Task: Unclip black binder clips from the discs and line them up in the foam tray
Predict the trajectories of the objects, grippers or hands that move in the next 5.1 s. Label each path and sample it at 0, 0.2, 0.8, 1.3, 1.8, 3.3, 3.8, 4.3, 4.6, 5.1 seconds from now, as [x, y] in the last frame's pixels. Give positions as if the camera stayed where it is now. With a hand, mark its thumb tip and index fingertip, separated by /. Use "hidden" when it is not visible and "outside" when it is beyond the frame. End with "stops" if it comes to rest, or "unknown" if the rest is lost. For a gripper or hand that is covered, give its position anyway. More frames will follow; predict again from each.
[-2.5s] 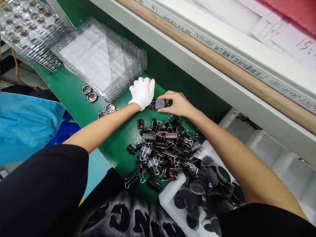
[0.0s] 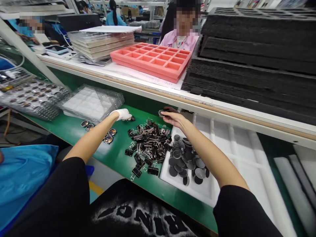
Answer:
round case with dark disc: [161, 113] [149, 112] [139, 117] [136, 118] [136, 117] [164, 123] [188, 112] [189, 113] [189, 115] hidden
black binder clip: [167, 110] [154, 111] [142, 115] [139, 116] [139, 116] [168, 126] [193, 113] [193, 114] [193, 115] hidden
black binder clip: [132, 118] [130, 119] [132, 120] [133, 121] [133, 121] [159, 120] [184, 110] [184, 111] [185, 113] hidden
left hand: [132, 116]/[128, 121] [133, 107]/[126, 112] [129, 105]/[127, 108] [128, 106]/[127, 109] [130, 107]/[126, 110] [158, 124]/[153, 124] [186, 111]/[182, 108] [187, 114]/[181, 106] [175, 115]/[173, 108] [98, 132]/[96, 131]
right hand: [160, 113]/[163, 110] [150, 111]/[150, 108] [141, 119]/[141, 115] [139, 121]/[137, 117] [138, 121]/[138, 116] [167, 115]/[170, 125] [217, 140]/[211, 137] [214, 139]/[208, 137] [201, 146]/[197, 142] [204, 146]/[199, 144]

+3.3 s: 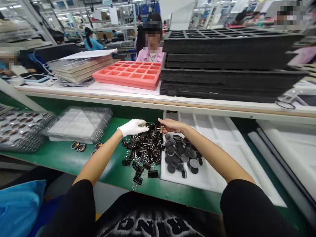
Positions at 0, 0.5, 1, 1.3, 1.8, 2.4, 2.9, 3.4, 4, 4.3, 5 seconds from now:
round case with dark disc: [153, 126] [173, 112] [173, 113] [174, 114] hidden hidden hidden hidden hidden hidden hidden
black binder clip: [157, 128] [177, 112] [177, 113] [178, 115] hidden hidden hidden hidden hidden hidden hidden
black binder clip: [149, 125] [169, 111] [170, 112] [171, 114] hidden hidden hidden hidden hidden hidden hidden
dark round disc: hidden hidden hidden [190, 139] [189, 140] [193, 140] [193, 139] [198, 137] [177, 144] [172, 144] [178, 141]
round case with copper interior: [103, 155] [103, 155] [103, 155] [103, 155] [103, 155] [103, 155] [106, 159] [114, 161] [138, 143] [172, 141] [182, 141]
left hand: [149, 128]/[144, 129] [171, 112]/[167, 110] [172, 114]/[166, 109] [162, 117]/[160, 111] [92, 150]/[89, 150] [108, 159]/[101, 155] [111, 163]/[105, 155] [119, 162]/[115, 155] [137, 148]/[128, 133] [169, 150]/[167, 131] [143, 123]/[142, 125]
right hand: [155, 118]/[159, 127] [201, 131]/[197, 130] [199, 130]/[194, 130] [190, 140]/[186, 137] [193, 139]/[189, 139] [193, 138]/[192, 140] [194, 137]/[194, 140] [201, 132]/[195, 137] [178, 143]/[176, 144] [172, 144]/[173, 142] [180, 139]/[180, 137]

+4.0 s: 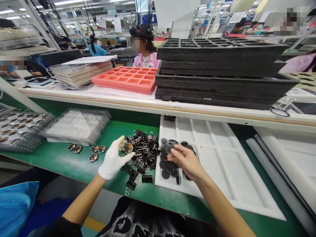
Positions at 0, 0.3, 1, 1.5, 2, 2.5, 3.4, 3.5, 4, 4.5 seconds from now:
dark round disc: [170, 149] [165, 150] [172, 146] [175, 150] [162, 156] [167, 155] [170, 146] [172, 146] [171, 151] [168, 153]
round case with copper interior: [128, 148] [160, 147] [173, 146] [180, 151] [172, 153] [172, 152] [171, 147] [173, 147] stops
black binder clip: hidden hidden hidden [137, 132] [159, 149] [161, 151] [168, 143] [175, 139] [176, 145] [173, 152]
black binder clip: hidden hidden hidden hidden hidden hidden hidden hidden [144, 128] [164, 149]
left hand: [132, 153]/[123, 137] [163, 155]/[161, 136] [139, 127]/[139, 129] [139, 130]/[133, 132] [153, 151]/[147, 158] [153, 155]/[144, 156] [146, 130]/[142, 136] [145, 130]/[142, 130] [145, 126]/[142, 128] [160, 150]/[151, 152]
right hand: [171, 149]/[170, 150] [165, 150]/[167, 147] [174, 145]/[175, 143] [177, 148]/[175, 145] [162, 157]/[160, 152] [167, 155]/[163, 151] [171, 148]/[171, 143] [173, 145]/[173, 139] [171, 150]/[170, 146] [166, 155]/[165, 146]

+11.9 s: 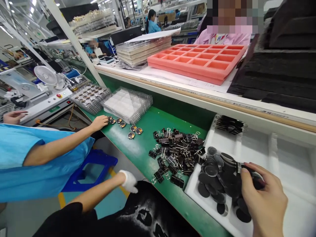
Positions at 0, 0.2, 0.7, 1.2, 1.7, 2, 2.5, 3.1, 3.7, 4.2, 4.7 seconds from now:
round case with copper interior: [139, 131] [139, 131] [141, 129] [142, 127] [144, 126] [148, 126] [152, 127] [152, 126] [187, 134] [214, 149] [214, 151]
clear lens with black rim: hidden hidden hidden hidden [229, 159] [239, 156] [305, 99] [286, 100] stops
dark round disc: hidden hidden hidden hidden hidden hidden hidden hidden [248, 161] [221, 152] [216, 149]
right hand: [244, 169]/[243, 164] [231, 167]/[229, 161] [240, 172]/[238, 163] [243, 165]/[234, 155] [225, 156]/[222, 159] [251, 155]/[245, 157] outside/[307, 96] [301, 120]/[309, 95] [243, 159]/[238, 151] [224, 151]/[222, 146] [227, 156]/[220, 154]

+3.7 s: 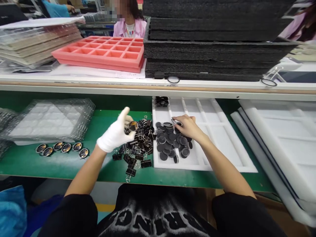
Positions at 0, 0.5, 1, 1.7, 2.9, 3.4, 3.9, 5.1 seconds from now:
round case with copper interior: [133, 126] [152, 127] [153, 128] [158, 129] [159, 143] [160, 142] [158, 137] [160, 144]
dark round disc: [176, 122] [158, 126] [154, 126] [159, 127] [158, 141] [159, 141] [157, 135] [159, 143]
left hand: [132, 131]/[127, 107] [150, 130]/[157, 110] [152, 133]/[155, 109] [146, 130]/[150, 116] [152, 122]/[147, 131] [146, 118]/[140, 126] [151, 125]/[146, 127] [151, 142]/[141, 143]
right hand: [174, 123]/[170, 119] [159, 125]/[157, 122] [161, 128]/[157, 129] [157, 128]/[157, 124] [157, 145]/[153, 139] [157, 146]/[154, 141] [155, 143]/[153, 137] [159, 148]/[156, 141]

